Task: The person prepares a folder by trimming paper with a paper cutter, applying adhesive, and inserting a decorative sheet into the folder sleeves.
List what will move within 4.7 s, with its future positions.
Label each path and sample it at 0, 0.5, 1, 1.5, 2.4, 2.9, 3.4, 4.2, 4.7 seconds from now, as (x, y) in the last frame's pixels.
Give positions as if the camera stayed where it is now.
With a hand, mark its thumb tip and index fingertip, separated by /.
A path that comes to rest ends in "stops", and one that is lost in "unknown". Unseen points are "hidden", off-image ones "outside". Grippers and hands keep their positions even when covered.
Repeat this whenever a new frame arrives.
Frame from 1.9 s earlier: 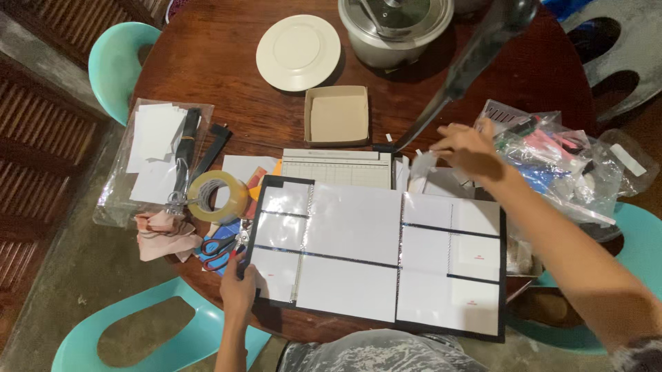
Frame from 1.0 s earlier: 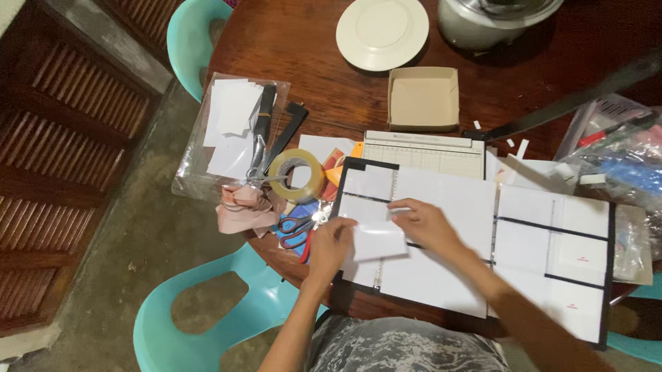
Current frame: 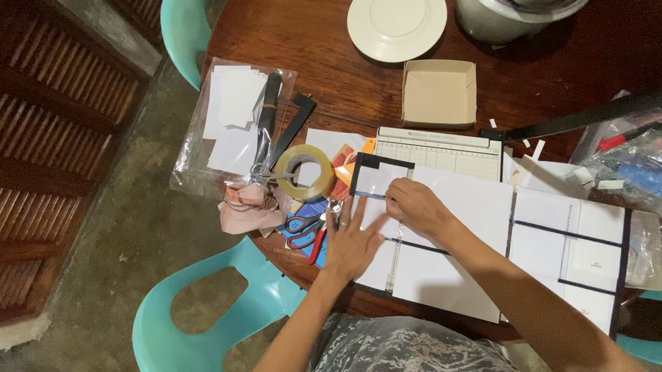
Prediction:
left hand: (382, 237)/(385, 214) (393, 222)/(383, 196) (391, 228)/(389, 199) (381, 227)/(378, 197) (380, 215)/(375, 189) (356, 200)/(341, 178) (360, 197)/(353, 184) (357, 193)/(353, 191) (355, 192)/(354, 193)
right hand: (389, 206)/(391, 201) (391, 197)/(393, 191) (399, 210)/(404, 173) (393, 198)/(399, 178) (390, 205)/(408, 170) stops

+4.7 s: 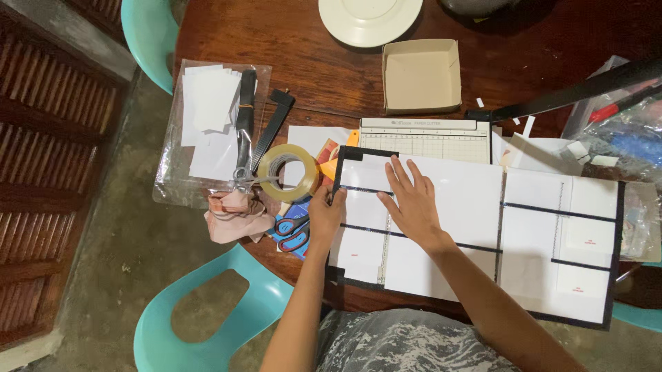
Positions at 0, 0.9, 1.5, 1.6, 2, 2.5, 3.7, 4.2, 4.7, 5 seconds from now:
floral folder with black trim and blue flap: (474, 234) (473, 232) (474, 233) (473, 233) (473, 234) (472, 230) (420, 231) (439, 222) (438, 204) (433, 203)
left hand: (343, 190)/(342, 191) (342, 188)/(343, 194) (344, 189)/(344, 201) (343, 189)/(344, 201) (345, 186)/(341, 197) (335, 205)/(337, 205) (362, 257)/(348, 238) (367, 210)/(360, 187) (356, 190)/(358, 177) (352, 183)/(355, 173)
right hand: (380, 195)/(390, 165) (379, 195)/(377, 173) (379, 194)/(376, 173) (379, 194)/(376, 173) (372, 211)/(363, 186) (588, 246)/(620, 237) (491, 203)/(501, 197) (525, 210)/(501, 209) (510, 181)/(497, 175) (508, 177)/(498, 167)

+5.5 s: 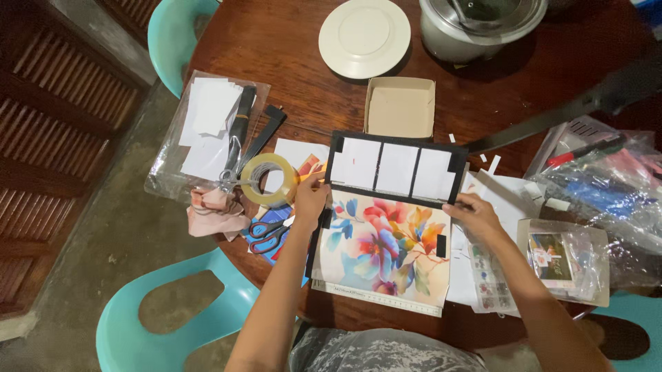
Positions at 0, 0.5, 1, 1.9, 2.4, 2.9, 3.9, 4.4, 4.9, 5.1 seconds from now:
floral folder with black trim and blue flap: (388, 217) (391, 215) (391, 224) (384, 227) (385, 237) stops
left hand: (329, 187)/(330, 176) (352, 205)/(345, 181) (364, 218)/(360, 190) (413, 241)/(411, 207) (401, 239)/(401, 229) (318, 204)/(320, 212) (329, 218)/(328, 194) (330, 220)/(328, 195) (319, 219)/(322, 193) (269, 201)/(252, 189)
right hand: (446, 208)/(447, 201) (443, 207)/(445, 199) (443, 206)/(448, 194) (458, 194)/(449, 192) (400, 243)/(383, 196) (403, 244)/(377, 204) (412, 246)/(386, 214) (427, 261)/(414, 227) (427, 246)/(422, 216) (418, 262)/(418, 228)

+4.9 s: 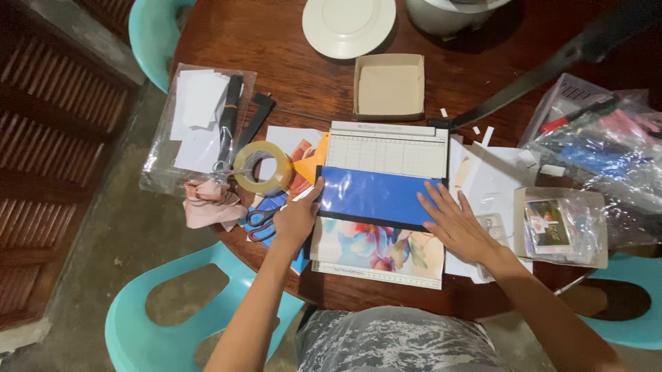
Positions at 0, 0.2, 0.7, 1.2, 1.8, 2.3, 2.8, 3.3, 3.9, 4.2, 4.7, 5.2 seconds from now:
pink plaid cloth: (212, 206) (212, 206) (237, 195) (321, 174) (365, 227) (363, 235) (271, 220) (251, 216) (251, 216) (251, 216) (285, 208) (340, 160)
left hand: (318, 206)/(319, 181) (266, 192)/(248, 181) (240, 194)/(231, 182) (364, 186)/(346, 165) (384, 272)/(389, 240) (382, 275)/(388, 241) (280, 246)/(272, 223) (318, 194)/(312, 198) (324, 209)/(329, 172) (319, 202)/(326, 173) (309, 208)/(305, 199) (374, 185)/(369, 170)
right hand: (426, 225)/(420, 196) (418, 241)/(416, 208) (415, 251)/(426, 211) (416, 253)/(442, 209) (443, 222)/(436, 201) (454, 225)/(438, 206) (446, 232)/(434, 216) (442, 231)/(433, 215) (421, 218)/(422, 201) (410, 212)/(411, 180) (425, 212)/(445, 184) (432, 210)/(455, 190)

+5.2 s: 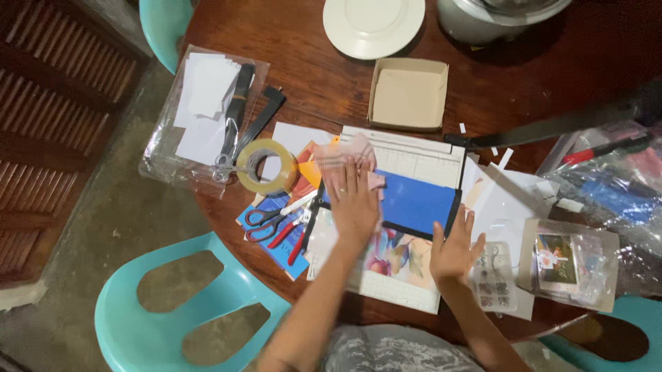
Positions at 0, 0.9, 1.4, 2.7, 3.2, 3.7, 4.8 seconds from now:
floral folder with black trim and blue flap: (385, 225) (396, 232) (394, 223) (397, 244) (397, 248) (388, 232) (389, 223)
pink plaid cloth: (346, 165) (281, 240) (360, 231) (270, 164) stops
left hand: (380, 196)/(376, 179) (240, 249)/(253, 246) (353, 276)/(362, 269) (284, 184)/(269, 157) (337, 186)/(337, 192) (343, 152)/(340, 161) (377, 240)/(381, 207)
right hand: (437, 226)/(463, 208) (429, 296)/(431, 299) (407, 285)/(430, 247) (423, 167)/(426, 166) (446, 174)/(437, 175) (451, 166)/(448, 165) (389, 235)/(402, 201)

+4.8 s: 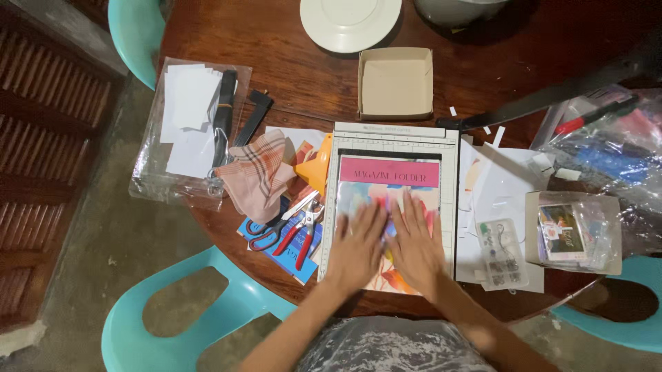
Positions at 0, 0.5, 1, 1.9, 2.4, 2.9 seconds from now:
floral folder with black trim and blue flap: (387, 221) (386, 232) (384, 223) (388, 217) (388, 220) (394, 236)
pink plaid cloth: (257, 176) (260, 170) (397, 281) (366, 229) (246, 175) (259, 193)
left hand: (377, 239)/(377, 206) (291, 203)/(263, 177) (384, 302)/(402, 278) (364, 268)/(372, 240) (281, 200)/(262, 170) (339, 278)/(337, 276)
right hand: (389, 232)/(397, 197) (412, 277)/(426, 225) (420, 300)/(423, 231) (436, 309)/(420, 238) (374, 259)/(370, 230) (439, 245)/(449, 224)

